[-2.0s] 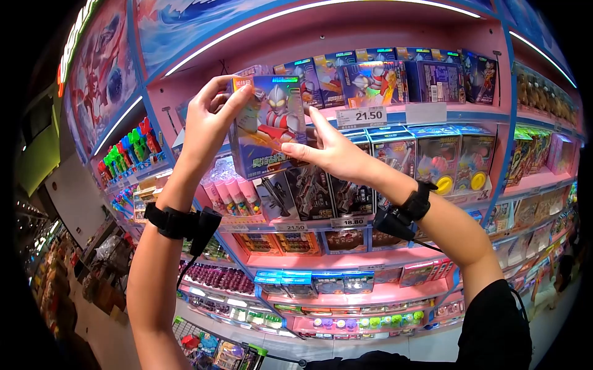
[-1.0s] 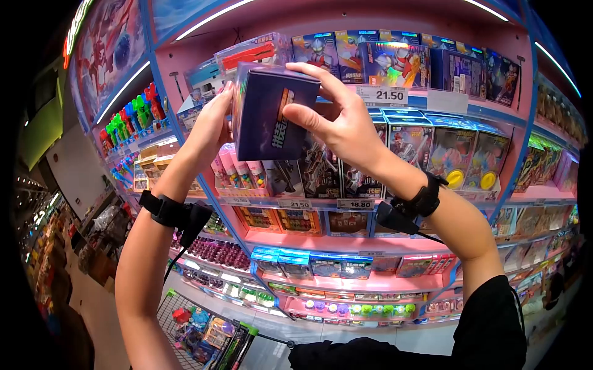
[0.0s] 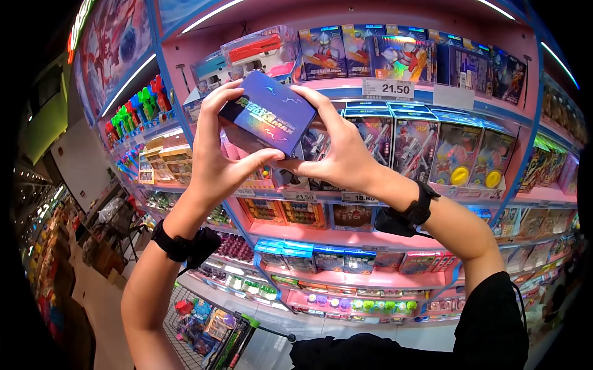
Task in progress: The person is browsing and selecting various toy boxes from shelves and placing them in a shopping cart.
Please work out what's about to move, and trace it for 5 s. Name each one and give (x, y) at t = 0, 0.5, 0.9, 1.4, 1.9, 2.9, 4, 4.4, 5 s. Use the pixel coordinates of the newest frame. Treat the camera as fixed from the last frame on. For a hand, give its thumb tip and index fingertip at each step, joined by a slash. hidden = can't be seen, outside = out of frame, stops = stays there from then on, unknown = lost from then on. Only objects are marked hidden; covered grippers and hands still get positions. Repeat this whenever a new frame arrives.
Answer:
purple Ultraman toy box: (267, 116) (290, 127) (275, 121) (264, 132) (277, 141) (275, 157) (247, 145) (294, 94) (320, 28)
left hand: (279, 152)/(240, 87) (260, 174)/(242, 115) (269, 169)/(243, 126) (256, 180)/(224, 129) (261, 185)/(256, 155) (270, 200)/(254, 156) (254, 149)/(241, 123) (242, 90)/(283, 93) (309, 98)/(296, 76)
right hand: (290, 165)/(299, 86) (334, 143)/(311, 83) (284, 134)/(300, 82) (308, 119)/(299, 83) (300, 126)/(297, 93) (290, 143)/(290, 107) (269, 156)/(255, 90) (322, 93)/(300, 46) (345, 26)/outside

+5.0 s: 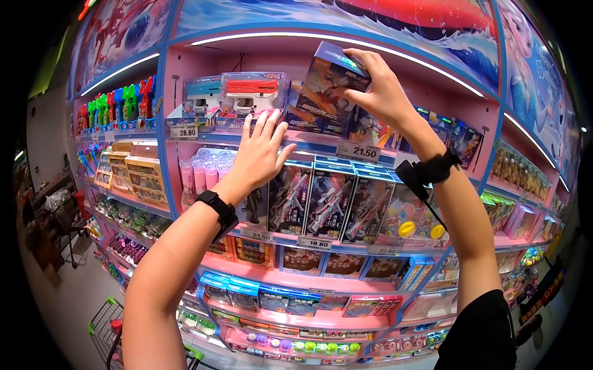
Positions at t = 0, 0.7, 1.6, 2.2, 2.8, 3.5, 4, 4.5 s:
purple Ultraman toy box: (328, 92) (309, 107) (309, 105) (309, 111) (309, 110) (320, 108) (338, 110) (365, 101)
purple Ultraman toy box: (375, 129) hidden (377, 127) (384, 124) (365, 112) (365, 114) (407, 122) (407, 122)
purple Ultraman toy box: (434, 131) (434, 131) (434, 131) (434, 131) (434, 131) (434, 131) (434, 131) (451, 145)
left hand: (291, 146)/(284, 124) (290, 149)/(283, 125) (291, 144)/(286, 124) (331, 92)/(316, 74) (330, 98)/(312, 80) (326, 87)/(313, 86) (337, 88)/(310, 86) (377, 87)/(356, 75)
right hand: (342, 92)/(347, 53) (307, 109)/(314, 79) (383, 123)/(383, 102) (369, 138)/(350, 98) (356, 103)/(373, 86) (343, 117)/(350, 84) (373, 100)/(378, 67) (436, 139)/(443, 118)

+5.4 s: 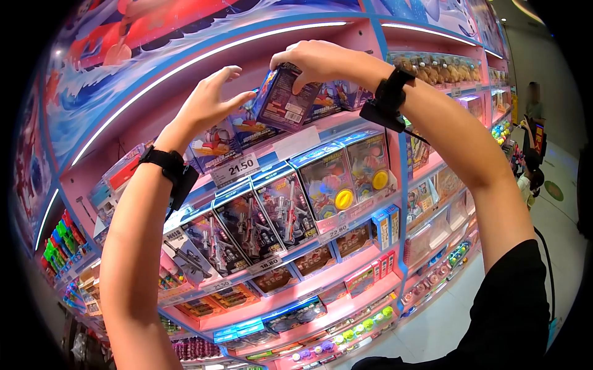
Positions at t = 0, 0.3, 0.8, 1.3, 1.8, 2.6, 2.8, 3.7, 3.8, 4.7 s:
purple Ultraman toy box: (286, 97) (271, 105) (263, 96) (270, 95) (273, 93) (302, 95) (306, 95) (309, 99) (309, 99) (327, 93)
purple Ultraman toy box: (356, 94) (356, 94) (356, 94) (356, 94) (356, 94) (356, 94) (356, 94) (366, 83) stops
left hand: (252, 95)/(240, 70) (265, 108)/(246, 79) (260, 99)/(235, 72) (279, 101)/(249, 64) (291, 101)/(253, 60) (236, 116)/(221, 94) (249, 114)/(243, 89) (303, 95)/(284, 75) (301, 96)/(283, 72) (211, 104)/(196, 101)
right hand: (298, 90)/(276, 69) (271, 92)/(252, 67) (266, 75)/(269, 52) (259, 74)/(267, 68) (264, 64)/(274, 59) (315, 81)/(296, 67) (352, 62)/(338, 49) (344, 73)/(335, 55) (328, 70)/(325, 50) (337, 98)/(318, 67)

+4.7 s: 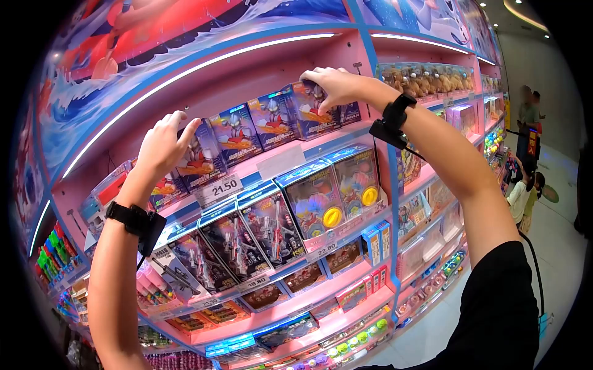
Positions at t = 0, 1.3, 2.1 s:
purple Ultraman toy box: (199, 155) (215, 148) (195, 154)
purple Ultraman toy box: (314, 108) (265, 128) (236, 138)
left hand: (194, 122)/(181, 118) (229, 128)/(230, 104) (193, 129)/(187, 130)
right hand: (324, 113)/(305, 81) (255, 124)/(245, 100) (238, 138)/(228, 107)

